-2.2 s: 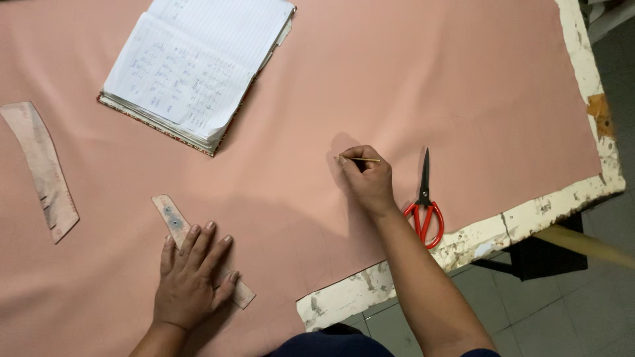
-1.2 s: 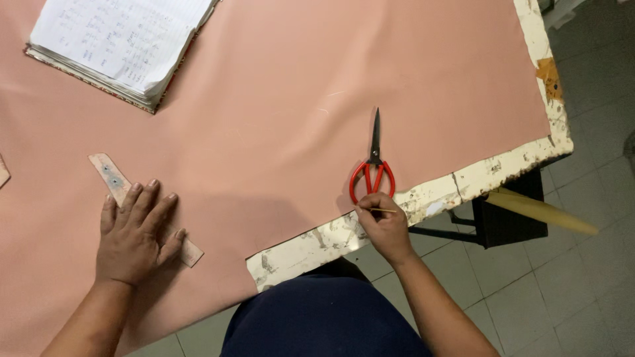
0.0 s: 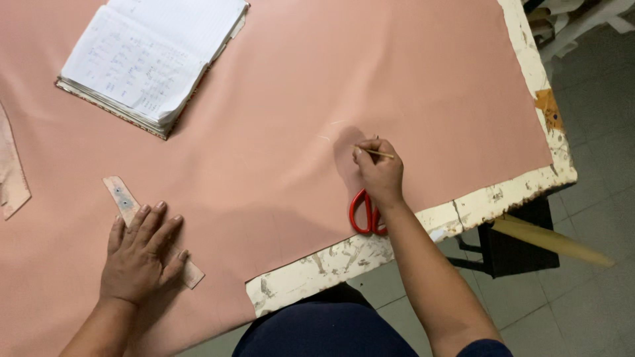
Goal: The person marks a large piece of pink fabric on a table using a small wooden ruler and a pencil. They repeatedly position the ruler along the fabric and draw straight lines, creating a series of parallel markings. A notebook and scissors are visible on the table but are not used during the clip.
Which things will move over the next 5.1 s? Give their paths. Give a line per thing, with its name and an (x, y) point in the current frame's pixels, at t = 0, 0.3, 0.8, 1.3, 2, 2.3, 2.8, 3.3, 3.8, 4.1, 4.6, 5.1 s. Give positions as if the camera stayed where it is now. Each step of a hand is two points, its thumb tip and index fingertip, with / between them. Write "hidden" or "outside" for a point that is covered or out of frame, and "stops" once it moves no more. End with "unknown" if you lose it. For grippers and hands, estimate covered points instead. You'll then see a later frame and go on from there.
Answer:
thin gold marking pen: (376, 153) (361, 127) (357, 132) (427, 209) (420, 223) (435, 215) (418, 111) (409, 113) (462, 152) (469, 189) (464, 198) (476, 190)
left hand: (185, 253)/(176, 216) (185, 253)/(175, 217) (181, 257)/(170, 221) (182, 258)/(172, 221) (191, 256)/(180, 219) (193, 255)/(181, 218) (235, 208)/(213, 183) (234, 204)/(208, 181) (237, 205)/(212, 182) (239, 205)/(215, 185) (241, 206)/(216, 188) (239, 206)/(215, 191)
right hand: (358, 150)/(360, 147) (344, 125)/(348, 125) (344, 131)/(348, 132) (410, 206)/(414, 203) (406, 220)/(407, 218) (415, 211)/(418, 208) (404, 112)/(406, 111) (391, 112)/(395, 113) (445, 149)/(446, 146) (452, 189)/(453, 187) (446, 198)/(448, 196) (454, 189)/(457, 187)

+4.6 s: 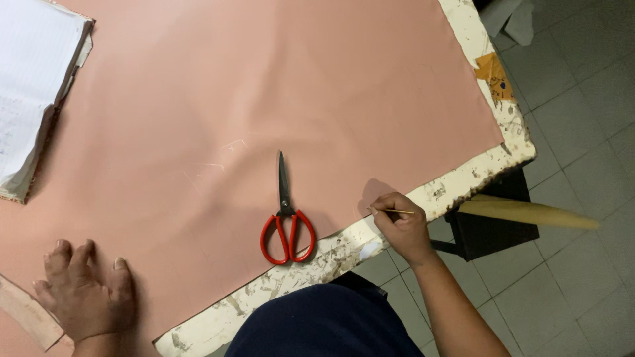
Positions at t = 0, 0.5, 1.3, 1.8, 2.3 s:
thin gold marking pen: (394, 210) (405, 201) (372, 93) (418, 115) (448, 183)
right hand: (373, 213)/(374, 211) (380, 202)/(382, 200) (354, 95)/(359, 95) (400, 114)/(404, 110) (426, 182)/(431, 179)

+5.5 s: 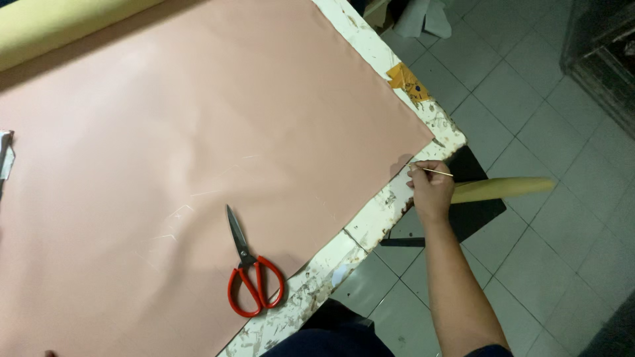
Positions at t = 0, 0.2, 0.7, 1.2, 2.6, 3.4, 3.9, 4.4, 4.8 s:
thin gold marking pen: (433, 171) (416, 174) (278, 250) (107, 345) hidden hidden hidden outside hidden
open notebook: (5, 159) (5, 159) (5, 159) (5, 159) (5, 159) outside outside outside outside
left hand: (104, 328)/(67, 318) outside/(40, 349) outside/(34, 350) outside outside outside outside outside outside
right hand: (413, 165)/(418, 164) (408, 173)/(405, 172) (187, 313)/(174, 303) outside/(101, 333) outside outside outside outside outside

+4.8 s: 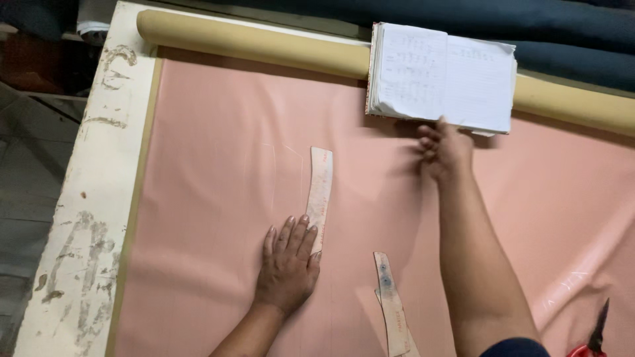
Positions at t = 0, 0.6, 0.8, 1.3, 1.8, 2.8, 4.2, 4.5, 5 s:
open notebook: (442, 79) (441, 104) stops
curved pattern template with notches: (319, 194) (345, 222) (350, 221) (362, 263) (352, 207) (347, 209) (347, 210) (347, 209) (347, 204)
tapered pattern template with two dots: (392, 304) (417, 338) (417, 352) (418, 347) stops
left hand: (316, 256)/(312, 228) (329, 269)/(316, 234) (328, 266)/(316, 244) (322, 236)/(327, 237) (335, 245)/(335, 217) (333, 239)/(336, 225) (338, 250)/(337, 223) (338, 248)/(343, 244) (359, 285)/(359, 261)
right hand: (441, 119)/(431, 123) (374, 294)/(384, 274) (392, 291)/(400, 276) (386, 281)/(379, 281) (351, 248)/(360, 239) (357, 249)/(360, 230) (357, 250)/(360, 229) (360, 244)/(361, 229) (340, 243)/(341, 242)

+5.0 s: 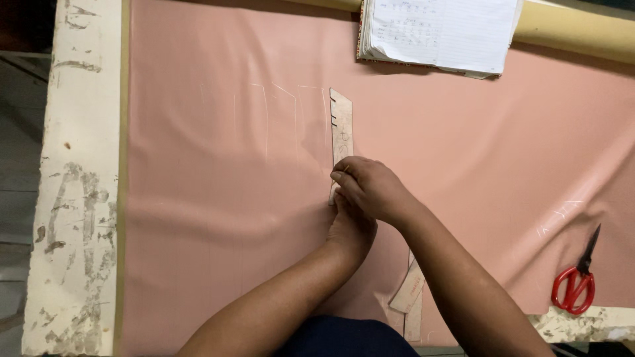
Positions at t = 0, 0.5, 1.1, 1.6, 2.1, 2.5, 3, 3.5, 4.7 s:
thin gold marking pen: hidden hidden hidden hidden hidden hidden (358, 96) (361, 194) (384, 140)
curved pattern template with notches: (342, 145) (343, 145) (341, 142) (341, 141) (341, 139) (341, 139) (342, 140) (342, 147) (352, 117)
left hand: (356, 222)/(356, 200) (357, 223)/(360, 205) (356, 174)/(343, 148) (354, 179)/(349, 164) (351, 182)/(350, 181) (350, 182)/(350, 177) (348, 178)/(349, 170) (343, 188)/(344, 172) (341, 187)/(325, 136)
right hand: (336, 176)/(337, 176) (327, 192)/(330, 190) (341, 117)/(341, 116) (337, 107)/(342, 105) (338, 92)/(342, 91) (334, 79)/(336, 79) (359, 90)/(363, 89) (364, 196)/(365, 194) (374, 139)/(369, 137)

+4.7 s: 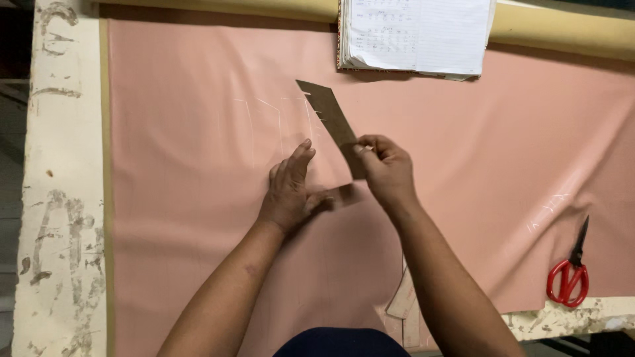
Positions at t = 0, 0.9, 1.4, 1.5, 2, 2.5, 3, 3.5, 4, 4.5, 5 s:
thin gold marking pen: (369, 148) (378, 175) (379, 174) (378, 174) (378, 176) (378, 175) (380, 167) hidden hidden hidden hidden
curved pattern template with notches: (335, 127) (360, 156) (358, 155) (358, 155) (358, 155) (359, 154) (358, 152) (357, 140) (357, 153) stops
left hand: (330, 197)/(310, 148) (348, 199)/(348, 166) (349, 207)/(347, 163) (349, 208)/(347, 162) (351, 208)/(348, 163) (351, 207)/(347, 163) (351, 202)/(357, 184) (367, 199)/(357, 175) (361, 201)/(358, 192) (361, 199)/(359, 191) (364, 194)/(363, 186)
right hand: (358, 148)/(354, 146) (371, 204)/(372, 164) (369, 200)/(371, 163) (369, 200)/(370, 164) (370, 199)/(370, 165) (370, 198)/(370, 165) (376, 176)/(373, 159) (350, 161)/(353, 163) (347, 132)/(350, 130) (349, 90)/(350, 88) (376, 121)/(377, 119)

